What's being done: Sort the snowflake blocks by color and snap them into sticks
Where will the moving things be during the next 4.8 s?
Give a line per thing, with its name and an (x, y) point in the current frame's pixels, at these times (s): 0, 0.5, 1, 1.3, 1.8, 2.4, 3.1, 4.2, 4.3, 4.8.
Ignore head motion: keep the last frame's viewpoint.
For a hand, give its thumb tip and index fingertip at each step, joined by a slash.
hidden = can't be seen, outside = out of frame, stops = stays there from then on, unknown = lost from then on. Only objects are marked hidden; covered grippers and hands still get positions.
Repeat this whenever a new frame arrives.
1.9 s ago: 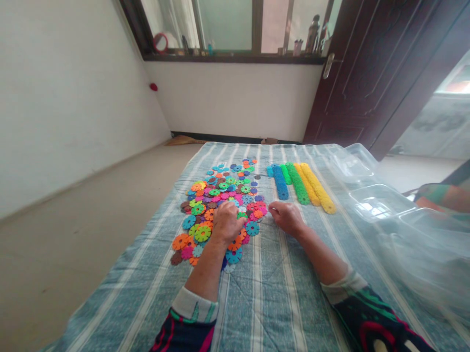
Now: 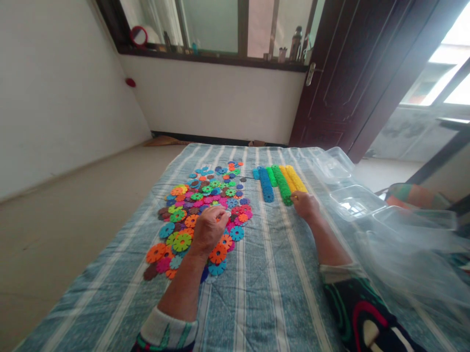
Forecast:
dark green snowflake disc: hidden hidden hidden hidden hidden (178, 217) (257, 210) (288, 204) stops
left hand: (227, 213)/(228, 217) (215, 210)/(217, 214) (179, 217)/(184, 217) (188, 217)/(193, 219) (166, 222)/(170, 221) (188, 214)/(188, 216) (238, 218)/(242, 220) (223, 215)/(227, 219) (219, 215)/(223, 219) (204, 219)/(201, 217)
right hand: (293, 197)/(291, 197) (290, 199)/(290, 197) (263, 213)/(262, 215) (259, 218)/(257, 219) (259, 219)/(257, 217) (258, 218)/(255, 219) (265, 207)/(262, 211) (289, 198)/(286, 199) (282, 201)/(280, 202) (269, 210)/(266, 212)

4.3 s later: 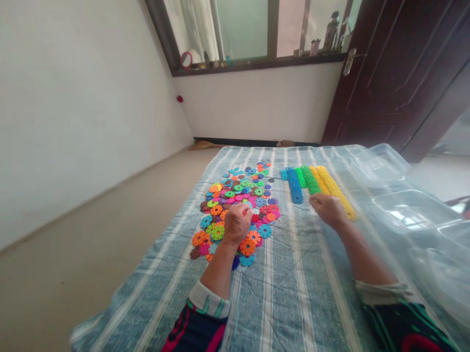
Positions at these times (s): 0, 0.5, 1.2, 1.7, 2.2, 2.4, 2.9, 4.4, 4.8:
left hand: (249, 209)/(252, 213) (235, 212)/(233, 210) (254, 218)/(256, 219) (229, 204)/(233, 203) (225, 199)/(229, 199) (226, 197)/(228, 199) (226, 193)/(226, 195) (261, 208)/(263, 213) (244, 203)/(246, 204)
right hand: (311, 200)/(309, 201) (296, 209)/(293, 211) (294, 211)/(292, 211) (294, 210)/(291, 211) (293, 209)/(291, 210) (293, 209)/(291, 210) (293, 208)/(290, 209) (322, 200)/(319, 200) (320, 204)/(318, 198)

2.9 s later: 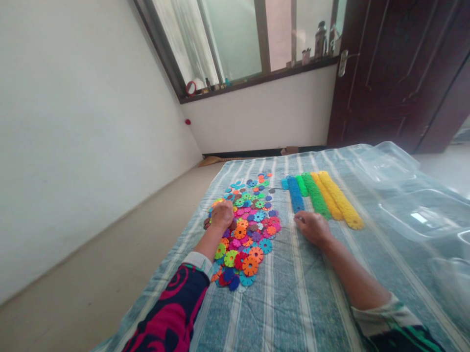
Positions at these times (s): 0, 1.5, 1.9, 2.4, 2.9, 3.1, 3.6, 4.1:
bright green snowflake disc: hidden hidden hidden hidden (261, 204) (261, 204) (263, 203) (282, 184)
left hand: (229, 207)/(230, 209) (261, 223)/(264, 227) (244, 218)/(247, 218) (227, 218)/(231, 219) (205, 223)/(209, 222) (202, 224)/(206, 223) unknown
right hand: (297, 218)/(295, 220) (327, 209)/(324, 208) (325, 212)/(323, 205) (323, 212)/(323, 204) (274, 205)/(274, 207) (262, 198)/(262, 197) (263, 197)/(264, 198) (284, 183)/(284, 184)

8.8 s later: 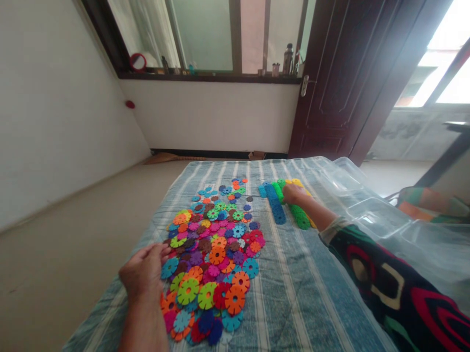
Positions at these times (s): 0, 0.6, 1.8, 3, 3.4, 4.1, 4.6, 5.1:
left hand: (166, 246)/(162, 244) (166, 245)/(161, 243) (169, 244)/(167, 244) (172, 239)/(166, 240) (173, 237)/(169, 239) (174, 237)/(171, 238) (170, 239)/(167, 240) (172, 240)/(168, 239)
right hand: (286, 201)/(285, 197) (287, 199)/(285, 197) (264, 216)/(265, 217) (317, 193)/(310, 189) (313, 193)/(306, 189) (300, 193)/(294, 185) (296, 195)/(290, 187) (295, 194)/(289, 184)

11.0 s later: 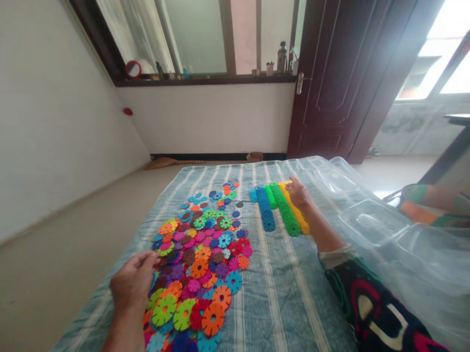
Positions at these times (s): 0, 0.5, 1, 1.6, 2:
right hand: (288, 187)/(287, 177) (285, 205)/(279, 190) (283, 199)/(279, 187) stops

